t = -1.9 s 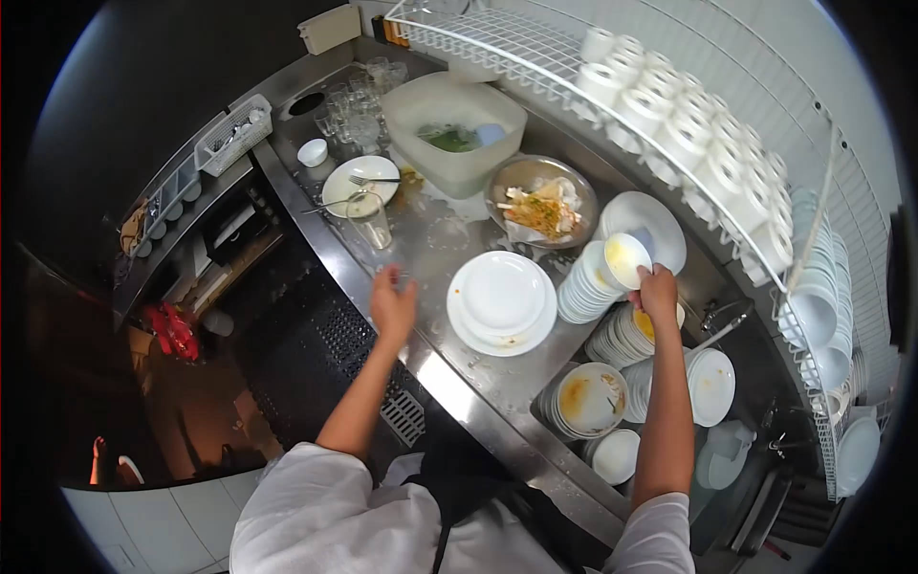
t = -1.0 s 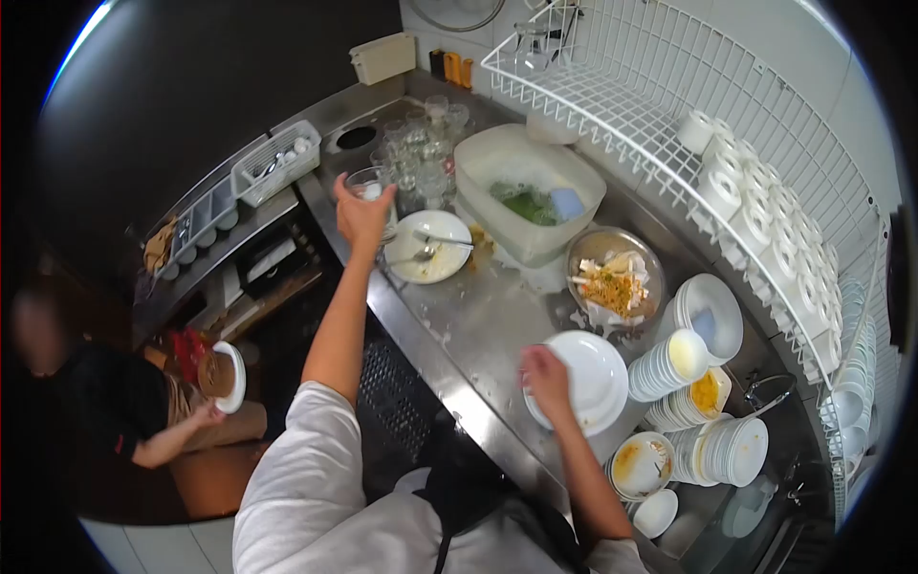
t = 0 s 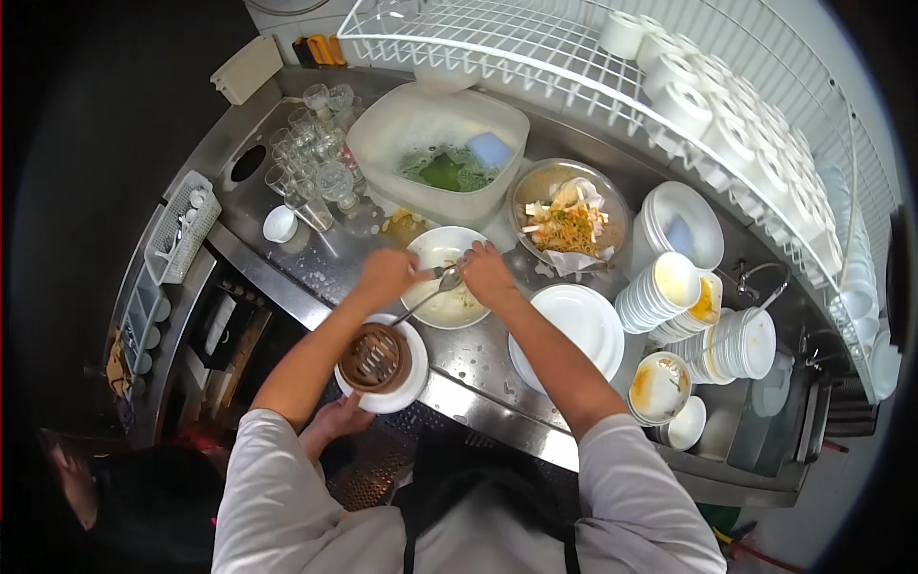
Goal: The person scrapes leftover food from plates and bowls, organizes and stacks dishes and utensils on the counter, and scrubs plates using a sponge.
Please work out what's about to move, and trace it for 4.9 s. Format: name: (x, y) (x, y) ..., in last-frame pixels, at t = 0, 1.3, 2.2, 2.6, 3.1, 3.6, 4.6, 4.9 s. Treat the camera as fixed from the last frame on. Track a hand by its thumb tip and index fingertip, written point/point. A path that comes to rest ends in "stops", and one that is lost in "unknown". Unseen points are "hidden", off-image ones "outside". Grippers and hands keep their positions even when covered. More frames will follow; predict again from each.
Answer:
large shallow white bowl: (448, 278) (469, 282) (563, 327) (550, 198) (683, 390) (729, 324) (660, 394) (659, 393)
metal fork and spoon: (442, 278) (451, 152) hidden hidden hidden hidden hidden hidden
left hand: (425, 276)/(412, 271) (437, 307)/(428, 294) (520, 339)/(511, 317) (518, 211)/(496, 183) (670, 416)/(657, 387) (686, 401)/(676, 392) (647, 412)/(641, 391) (649, 412)/(645, 392)
right hand: (469, 271)/(465, 257) (460, 176)/(472, 180) (577, 371)/(586, 348) (600, 218)/(600, 208) (700, 416)/(702, 396) (751, 352)/(753, 338) (700, 375)/(703, 378) (731, 299)/(728, 295)

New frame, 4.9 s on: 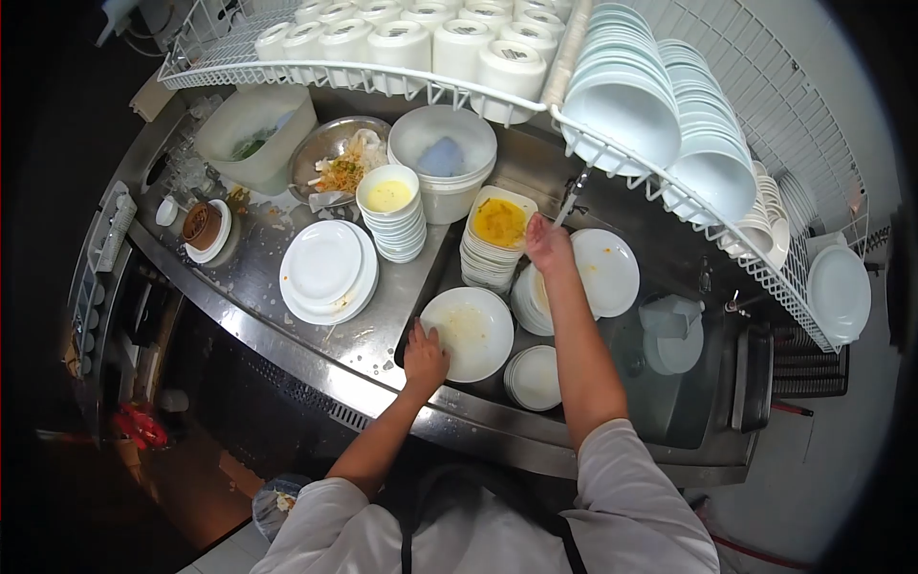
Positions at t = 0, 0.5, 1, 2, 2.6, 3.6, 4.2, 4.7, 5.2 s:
blue scouring sponge: (442, 158) (442, 158) (442, 158) (438, 162) (482, 279) (415, 278) (398, 311) (344, 304) (344, 304)
small white plate: (324, 263) (324, 263) (324, 263) (254, 236) (264, 247) (383, 318) (339, 304) stops
large white plate with orange sauce streaks: (330, 274) (330, 274) (330, 274) (330, 274) (330, 274) (330, 274) (330, 274) (277, 245) (249, 204)
crumpled white napkin: hidden hidden hidden hidden hidden (284, 259) (284, 259) (284, 259) (246, 225)
left hand: (445, 352)/(432, 329) (427, 349)/(422, 331) (367, 303)/(366, 263) (268, 280)/(264, 245) (239, 244)/(236, 242) (355, 307)/(357, 306) (299, 302)/(297, 307) (243, 258)/(234, 262) (206, 210)/(208, 204)
right hand: (546, 220)/(537, 214) (547, 221)/(571, 198) (456, 269)/(452, 267) (434, 171)/(429, 161) (502, 271)/(483, 254) (415, 269)/(409, 265) (374, 309)/(384, 301) (302, 245)/(318, 229) (222, 213)/(229, 191)

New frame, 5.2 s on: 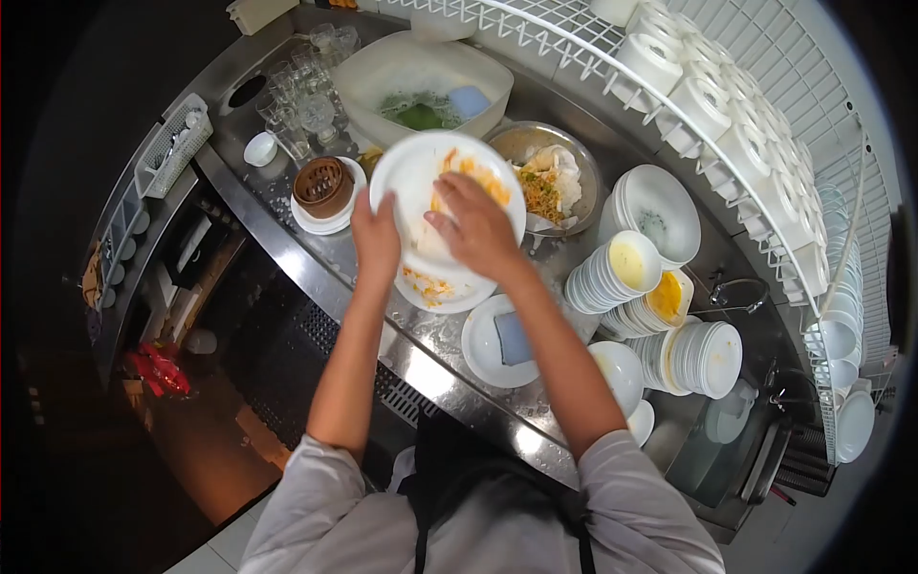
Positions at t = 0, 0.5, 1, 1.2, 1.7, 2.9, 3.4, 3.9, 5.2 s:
large white plate with orange sauce streaks: (446, 202) (420, 210) (446, 254) (444, 255) (492, 309) (669, 344) (683, 386) (671, 356) (672, 340)
large white plate with orange smears: (443, 281) (443, 281) (448, 292) (450, 297) (455, 308) hidden (687, 345) (701, 372) (711, 368)
crumpled white napkin: (438, 230) (598, 174) stops
left hand: (389, 195)/(388, 185) (373, 201)/(368, 192) (399, 255)/(383, 247) (400, 264)/(382, 260) (465, 355)/(441, 314) (643, 343)/(650, 337) (634, 338)/(641, 333) (641, 339)/(649, 335) (696, 373)/(700, 335)
right hand: (434, 218)/(444, 186) (560, 161)/(558, 158) (499, 265)/(505, 266) (497, 265)/(505, 261) (517, 301)/(513, 290) (708, 331)/(712, 322) (705, 415)/(717, 406) (710, 371)/(719, 355) (688, 346)/(671, 333)

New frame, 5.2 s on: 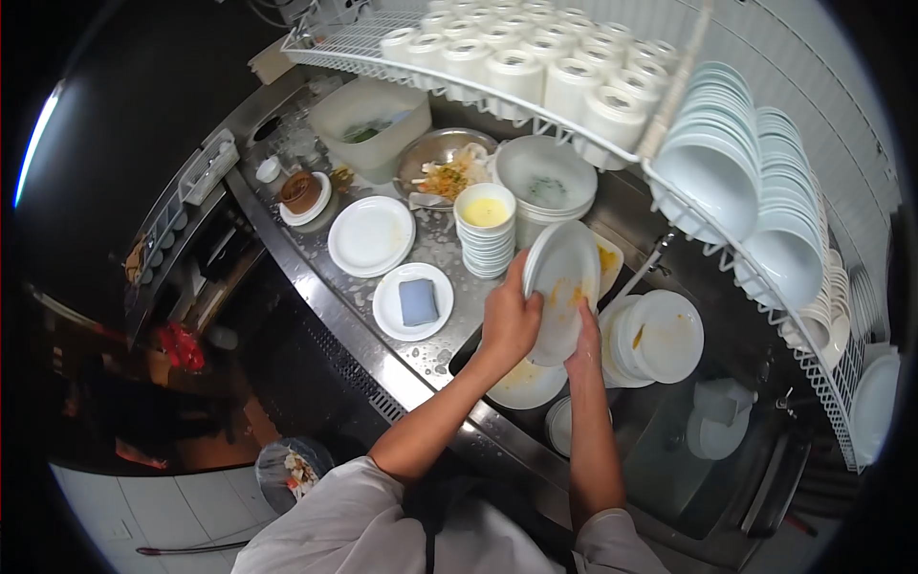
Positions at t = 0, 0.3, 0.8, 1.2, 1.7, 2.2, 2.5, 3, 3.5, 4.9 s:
large white plate with orange sauce streaks: (562, 293) (484, 246) (332, 233) (364, 231) (375, 228) stops
round bamboo steamer basket: (300, 192) (300, 192) (300, 192) (300, 192) (300, 192) (300, 192) (283, 184) (378, 270) (470, 550) hidden
small white plate: (306, 199) (306, 199) (306, 199) (306, 199) (306, 199) (306, 199) (306, 199) (315, 204) hidden (528, 388)
left hand: (533, 295)/(525, 249) (426, 262)/(400, 226) (302, 241)/(294, 229) (327, 235)/(330, 242) (296, 243)/(300, 251) (286, 197)/(284, 205) (264, 188)/(263, 184) (297, 204)/(294, 191) (386, 298)/(394, 281) (497, 401)/(505, 385)
right hand: (583, 298)/(569, 290) (578, 313)/(563, 316) (675, 261)/(671, 266) (667, 265)/(666, 264) (679, 261)/(672, 257) (614, 302)/(622, 300) (431, 265)/(440, 263) (380, 279)/(411, 259) (455, 560)/(460, 547) (594, 481)/(605, 457)

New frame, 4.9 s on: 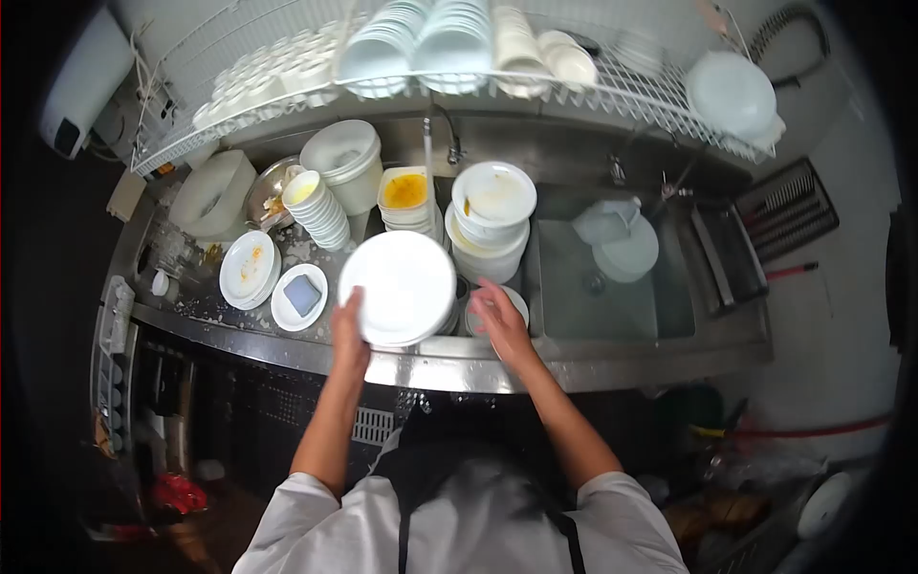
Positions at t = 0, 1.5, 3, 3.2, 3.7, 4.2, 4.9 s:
blue scouring sponge: (301, 294) (301, 294) (301, 294) (301, 294) (301, 294) (301, 294) (273, 254)
small white plate: (397, 287) (297, 328) (237, 304) (233, 291) (242, 288) (232, 279) (216, 262)
left hand: (358, 289)/(366, 284) (269, 335)/(270, 333) (219, 316)/(221, 314) (214, 299)/(218, 299) (223, 293)/(229, 301) (226, 292)/(242, 294) (211, 274)/(202, 272)
right hand: (478, 303)/(479, 286) (320, 133)/(319, 131) (149, 292)/(151, 292) (159, 308)/(161, 308) (422, 134)/(427, 138) (361, 161)/(367, 156) (255, 259)/(256, 235)

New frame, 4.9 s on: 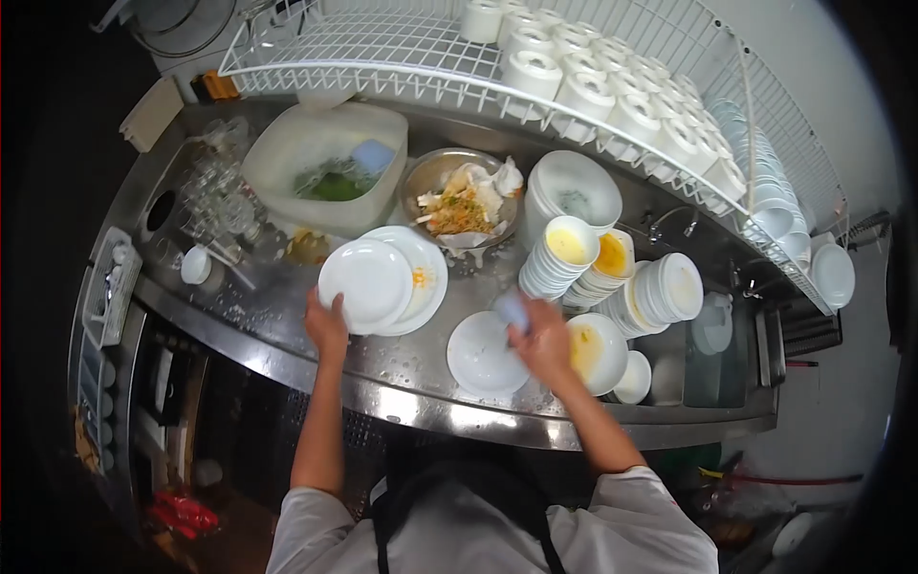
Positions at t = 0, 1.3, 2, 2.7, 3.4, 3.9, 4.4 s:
blue scouring sponge: (512, 311) (441, 288) (506, 399) (415, 272) (358, 286) (460, 316) (545, 338)
small white plate: (366, 286) (413, 305) (500, 344) stops
small white plate: hidden (386, 278) (386, 278) (383, 284) (404, 293) (483, 329) (492, 357)
left hand: (339, 296)/(318, 287) (368, 290)/(379, 287) (467, 321)/(460, 323) (355, 288)/(340, 284) (345, 275)/(365, 278) (457, 305)/(454, 327) (444, 337)/(433, 349)
right hand: (514, 326)/(523, 293) (444, 297)/(452, 278) (525, 354)/(503, 343) (409, 286)/(424, 257) (363, 304)/(360, 286) (486, 332)/(469, 321) (541, 338)/(544, 331)

